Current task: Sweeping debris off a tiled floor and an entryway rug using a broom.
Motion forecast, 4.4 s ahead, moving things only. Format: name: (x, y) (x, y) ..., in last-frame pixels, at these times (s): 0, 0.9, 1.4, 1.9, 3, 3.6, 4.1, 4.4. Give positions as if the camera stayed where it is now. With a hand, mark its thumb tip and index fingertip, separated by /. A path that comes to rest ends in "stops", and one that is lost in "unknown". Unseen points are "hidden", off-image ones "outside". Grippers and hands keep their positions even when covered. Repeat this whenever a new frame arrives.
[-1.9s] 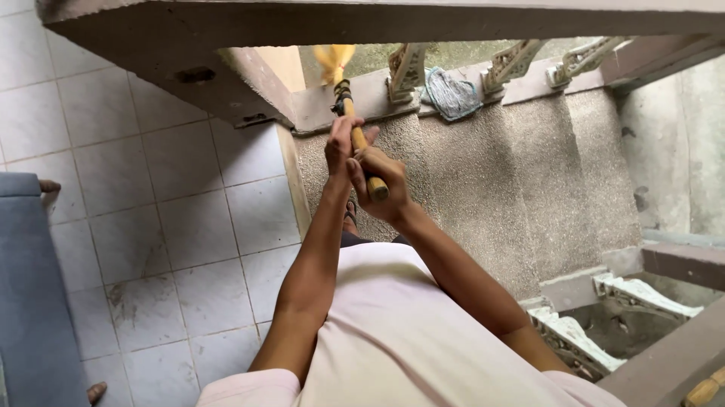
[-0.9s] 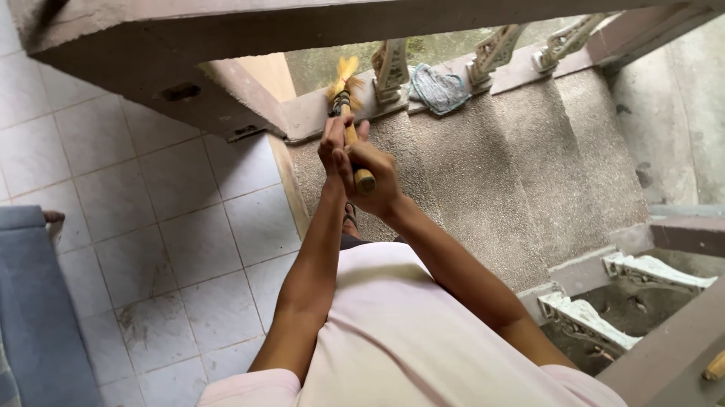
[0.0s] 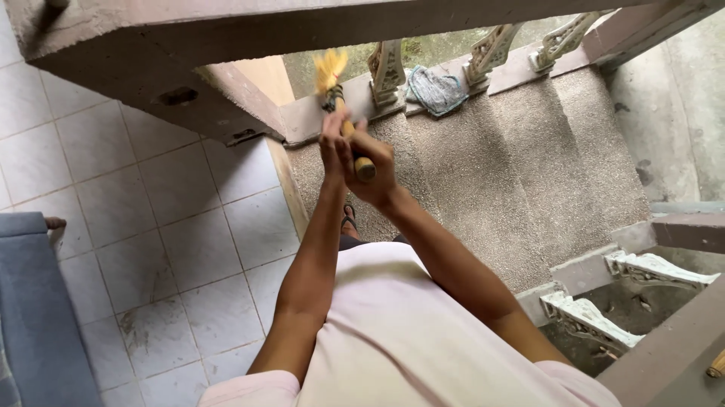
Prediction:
wooden-handled broom with yellow bristles: (343, 115) (351, 125) (376, 151) (354, 122) (377, 157) (439, 167) (401, 138) (362, 106)
left hand: (352, 124)/(350, 115) (356, 141)/(365, 131) (313, 160)/(362, 150) (365, 129)/(354, 125) (385, 152)/(382, 149) (446, 166)/(437, 166) (418, 122)/(407, 138) (387, 95)/(382, 109)
right hand: (339, 144)/(345, 154) (333, 154)/(347, 163) (319, 165)/(341, 176) (335, 159)/(347, 170) (328, 170)/(351, 183) (478, 203)/(483, 205) (487, 115)/(470, 117) (425, 46)/(425, 72)

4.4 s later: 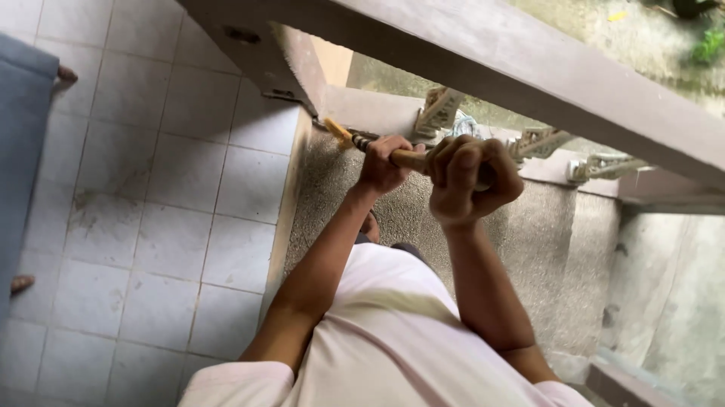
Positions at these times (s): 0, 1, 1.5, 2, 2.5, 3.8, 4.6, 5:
wooden-handled broom with yellow bristles: (391, 154) (402, 48) (422, 38) (409, 82) (382, 129) (367, 146) (372, 146) (377, 135)
left hand: (422, 148)/(410, 157) (432, 38)/(423, 52) (453, 21)/(447, 31) (439, 55)/(435, 58) (401, 116)/(401, 105) (375, 135)/(378, 139) (379, 135)/(380, 136) (388, 122)/(388, 127)
right hand: (470, 156)/(458, 172) outside/(496, 1) outside outside (426, 95)/(436, 100) (393, 94)/(412, 113) (399, 92)/(413, 107) (400, 129)/(415, 135)

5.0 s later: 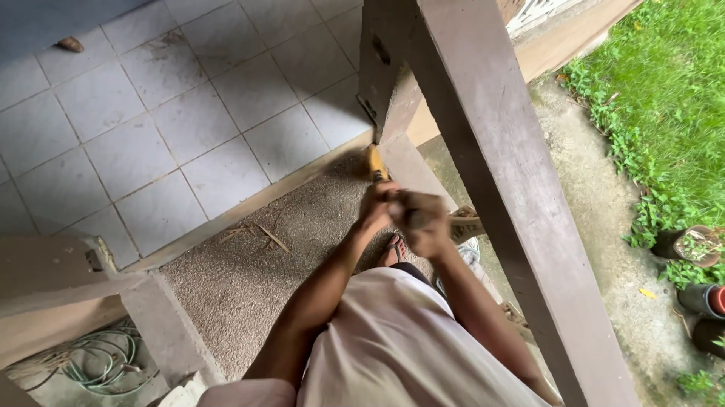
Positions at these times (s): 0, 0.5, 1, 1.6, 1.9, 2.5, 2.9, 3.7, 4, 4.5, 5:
wooden-handled broom with yellow bristles: (387, 194) (400, 198) (362, 206) (345, 210) (352, 204) (323, 215) (318, 212) (317, 203) (331, 189) (327, 208) (310, 183)
left hand: (406, 195)/(403, 198) (428, 194)/(411, 208) (394, 194)/(381, 211) (377, 207)/(369, 214) (392, 197)/(376, 211) (364, 199)/(356, 214) (363, 200)/(354, 216) (350, 184)/(346, 201) (349, 166)/(349, 185) (344, 185)/(345, 199) (331, 147)/(333, 162)
right hand: (401, 205)/(407, 220) (457, 201)/(451, 203) (439, 196)/(443, 206) (387, 203)/(399, 216) (410, 206)/(415, 196) (391, 206)/(388, 208) (343, 231)/(349, 210) (355, 203)/(346, 186) (401, 130)/(396, 120) (357, 188)/(367, 191) (347, 150)/(343, 154)

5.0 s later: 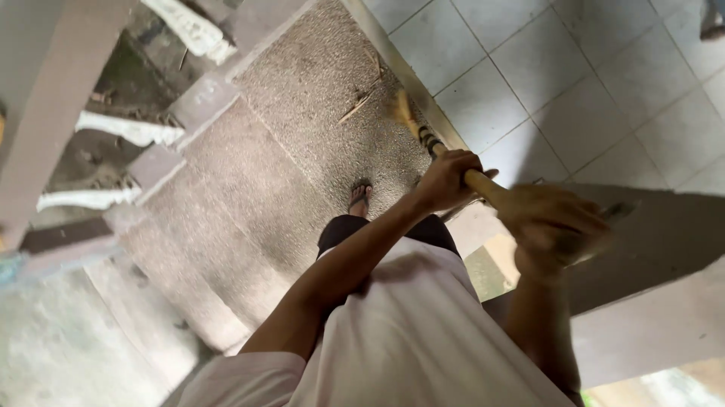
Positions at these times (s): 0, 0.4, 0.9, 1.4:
wooden-handled broom with yellow bristles: (453, 165) (436, 180) (468, 175) (367, 233)
left hand: (492, 177)/(474, 179) (460, 174)/(455, 177) (497, 167)/(485, 174) (397, 202)/(393, 209)
right hand: (512, 229)/(501, 216) (526, 177)/(519, 190) (520, 217)/(526, 218) (430, 239)/(435, 245)

